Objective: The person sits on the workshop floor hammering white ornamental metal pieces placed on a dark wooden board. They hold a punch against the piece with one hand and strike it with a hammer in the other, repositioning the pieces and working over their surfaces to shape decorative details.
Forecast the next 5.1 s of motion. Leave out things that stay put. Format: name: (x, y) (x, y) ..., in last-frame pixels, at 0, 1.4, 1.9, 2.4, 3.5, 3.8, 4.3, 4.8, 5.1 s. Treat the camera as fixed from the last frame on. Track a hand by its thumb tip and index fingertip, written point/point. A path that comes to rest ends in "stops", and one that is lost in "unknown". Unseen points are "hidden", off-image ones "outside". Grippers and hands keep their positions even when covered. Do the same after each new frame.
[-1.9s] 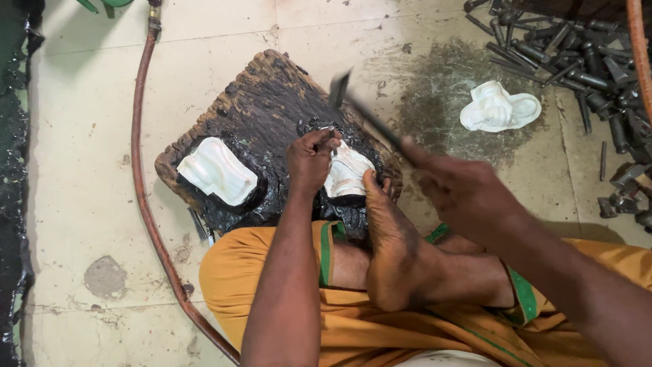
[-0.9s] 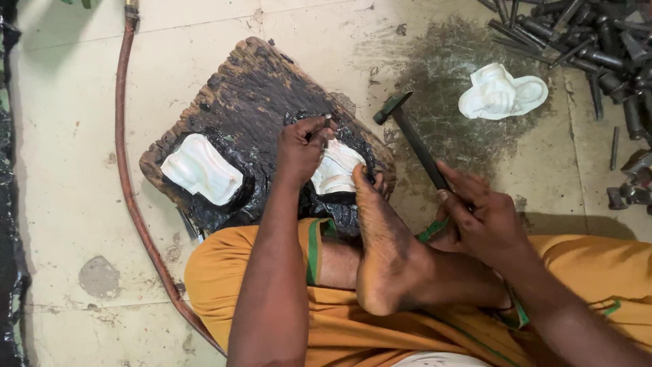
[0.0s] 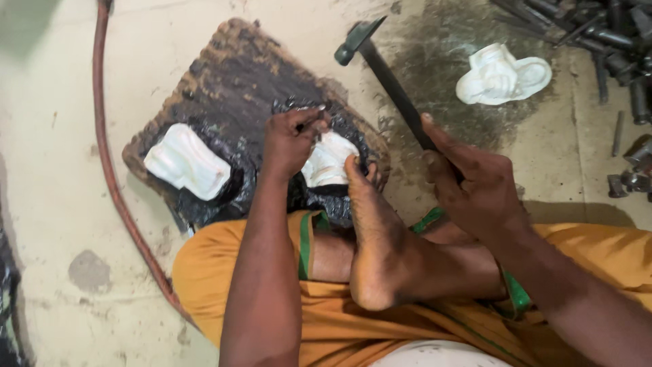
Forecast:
dark-handled hammer: (399, 100) (409, 127) (396, 145) (422, 104) (386, 145) (387, 145) (384, 153) (386, 152) (378, 163)
small steel punch: (318, 118) (314, 114) (330, 120) (326, 121) (326, 126) (327, 124) (329, 126) (329, 129) (330, 132)
right hand: (427, 165)/(415, 122) (428, 179)/(430, 140) (422, 190)/(417, 160) (432, 169)/(430, 132) (407, 187)/(405, 159) (413, 190)/(405, 163) (415, 193)/(416, 160) (410, 201)/(414, 168) (396, 211)/(398, 177)

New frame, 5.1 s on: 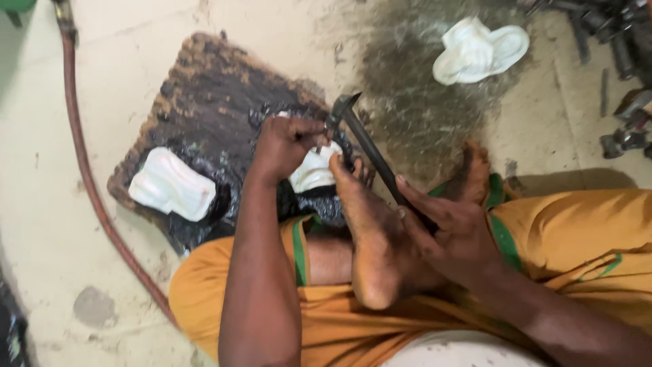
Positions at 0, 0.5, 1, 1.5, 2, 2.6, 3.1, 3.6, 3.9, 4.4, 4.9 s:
dark-handled hammer: (381, 166) (383, 170) (386, 171) (389, 170) (446, 197) (431, 156) (402, 174) (396, 184) (407, 178) (415, 178) (405, 165)
small steel punch: (323, 138) (327, 138) (330, 138) (332, 135) (333, 133) (330, 140) (333, 137) (336, 140) (338, 139) (337, 129) (337, 137)
left hand: (322, 140)/(325, 128) (328, 139)/(325, 126) (329, 138)/(330, 127) (334, 140)/(332, 127) (337, 133)/(340, 126) (331, 144)/(335, 140) (335, 145)/(336, 134) (339, 147)/(338, 134) (342, 147)/(338, 133) (343, 136)/(341, 131) (345, 143)/(342, 131)
right hand: (409, 217)/(406, 179) (412, 215)/(413, 179) (412, 216)/(415, 177) (413, 218)/(414, 177) (439, 244)/(445, 206) (426, 211)/(434, 166) (407, 215)/(412, 173) (403, 222)/(409, 179) (409, 219)/(415, 180) (416, 221)/(427, 180) (410, 211)/(422, 170)

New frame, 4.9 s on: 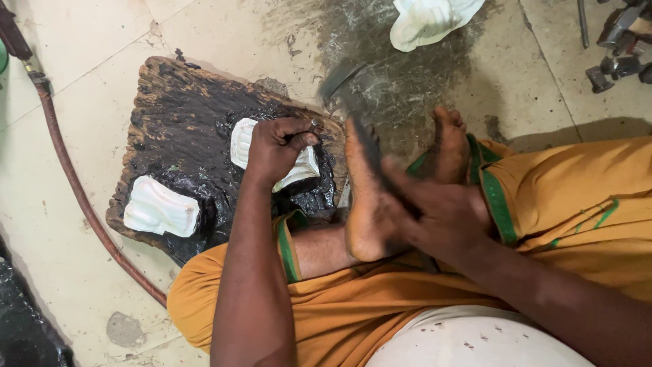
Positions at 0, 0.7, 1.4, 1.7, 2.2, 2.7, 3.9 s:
dark-handled hammer: (372, 153) (378, 146) (362, 150) (357, 156) (358, 157) (356, 157) (351, 154)
small steel punch: (309, 134) (304, 123) (307, 126) (305, 126) (302, 128) (301, 129) (290, 130)
left hand: (318, 139)/(313, 127) (313, 129)/(305, 115) (313, 132)/(306, 117) (310, 134)/(304, 120) (307, 135)/(301, 124) (303, 135)/(299, 123) (291, 133)/(294, 130)
right hand: (387, 200)/(391, 156) (385, 197)/(386, 152) (390, 174)/(394, 131) (377, 193)/(370, 152) (380, 197)/(372, 154) (378, 197)/(368, 154) (369, 199)/(364, 153)

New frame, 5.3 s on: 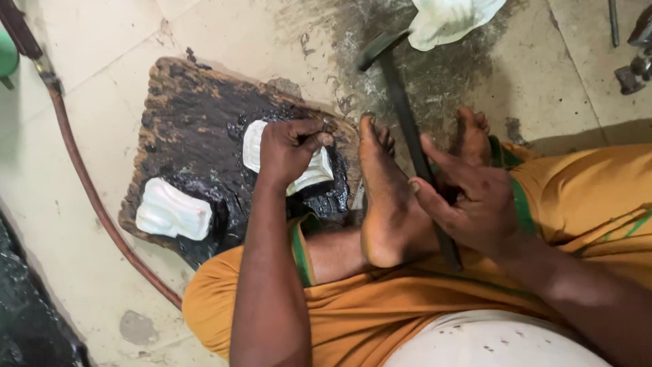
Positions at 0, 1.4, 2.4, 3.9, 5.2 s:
dark-handled hammer: (411, 138) (381, 171) (398, 113) (398, 113) (472, 101)
small steel punch: (322, 136) (319, 138) (221, 120) (220, 102) (213, 133)
left hand: (331, 138)/(323, 124) (322, 144)/(314, 133) (231, 130)/(228, 125) (227, 103)/(227, 100) (211, 123)/(203, 119)
right hand: (414, 185)/(418, 141) (402, 214)/(394, 171) (337, 163)/(319, 114) (311, 158)/(294, 100) (477, 117)/(480, 75)

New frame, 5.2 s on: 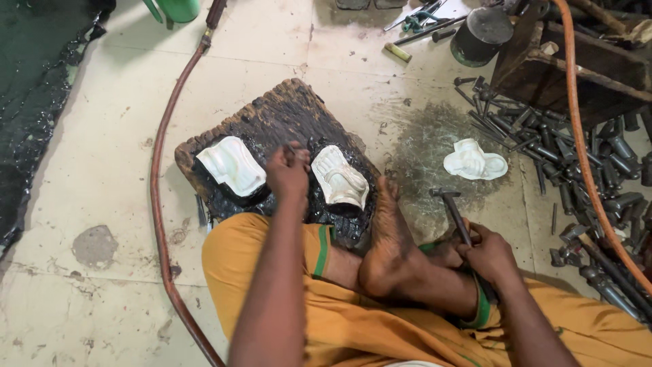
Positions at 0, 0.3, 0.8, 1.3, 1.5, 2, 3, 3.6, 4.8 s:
dark-handled hammer: (465, 234) (467, 226) (385, 165) (365, 140) (365, 153) (377, 134) (410, 195) (427, 198) (399, 156)
small steel punch: (295, 154) (304, 156) (326, 160) (323, 158) (321, 158) (294, 161) (286, 146) (320, 149) (335, 156)
left hand: (300, 147)/(297, 142) (315, 149)/(313, 145) (332, 155)/(334, 151) (329, 155)/(331, 151) (330, 158)/(329, 152) (304, 150)/(304, 150) (290, 143)/(288, 140) (328, 149)/(327, 143) (339, 154)/(337, 146)
right hand: (460, 249)/(470, 225) (461, 234)/(460, 220) (405, 197)/(395, 165) (397, 181)/(378, 149) (392, 188)/(370, 157) (403, 172)/(395, 140) (420, 212)/(409, 197) (433, 226)/(420, 215) (405, 202)/(401, 167)

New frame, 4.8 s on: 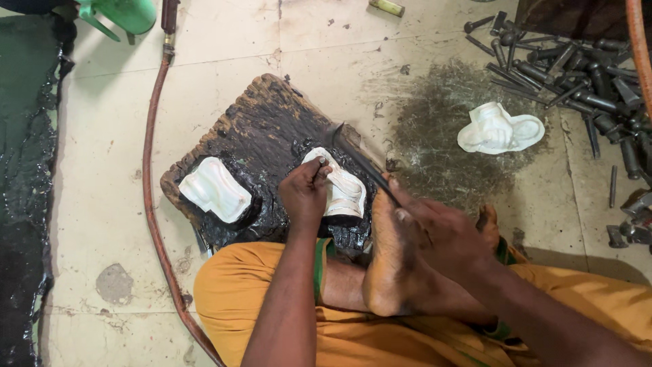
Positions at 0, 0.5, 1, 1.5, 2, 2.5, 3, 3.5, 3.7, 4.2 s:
dark-handled hammer: (382, 183) (376, 190) (403, 177) (391, 176) (398, 170) (427, 184) (411, 181) (414, 167) (430, 158) (412, 181)
small steel punch: (321, 169) (324, 170) (314, 167) (327, 165) (332, 165) (330, 155) (340, 163) (342, 163) (343, 166) (344, 170)
left hand: (326, 166)/(321, 157) (330, 166)/(325, 158) (320, 163)/(319, 155) (336, 164)/(331, 157) (337, 165)/(335, 158) (335, 157)/(336, 151) (343, 163)/(344, 157) (346, 162)/(346, 155) (346, 165)/(347, 158) (349, 170)/(347, 159)
right hand: (405, 224)/(393, 185) (399, 224)/(394, 189) (426, 218)/(420, 182) (423, 216)/(417, 182) (419, 219)/(413, 183) (445, 224)/(440, 191) (435, 221)/(425, 182) (435, 213)/(428, 171) (444, 211)/(439, 170) (431, 223)/(425, 190)

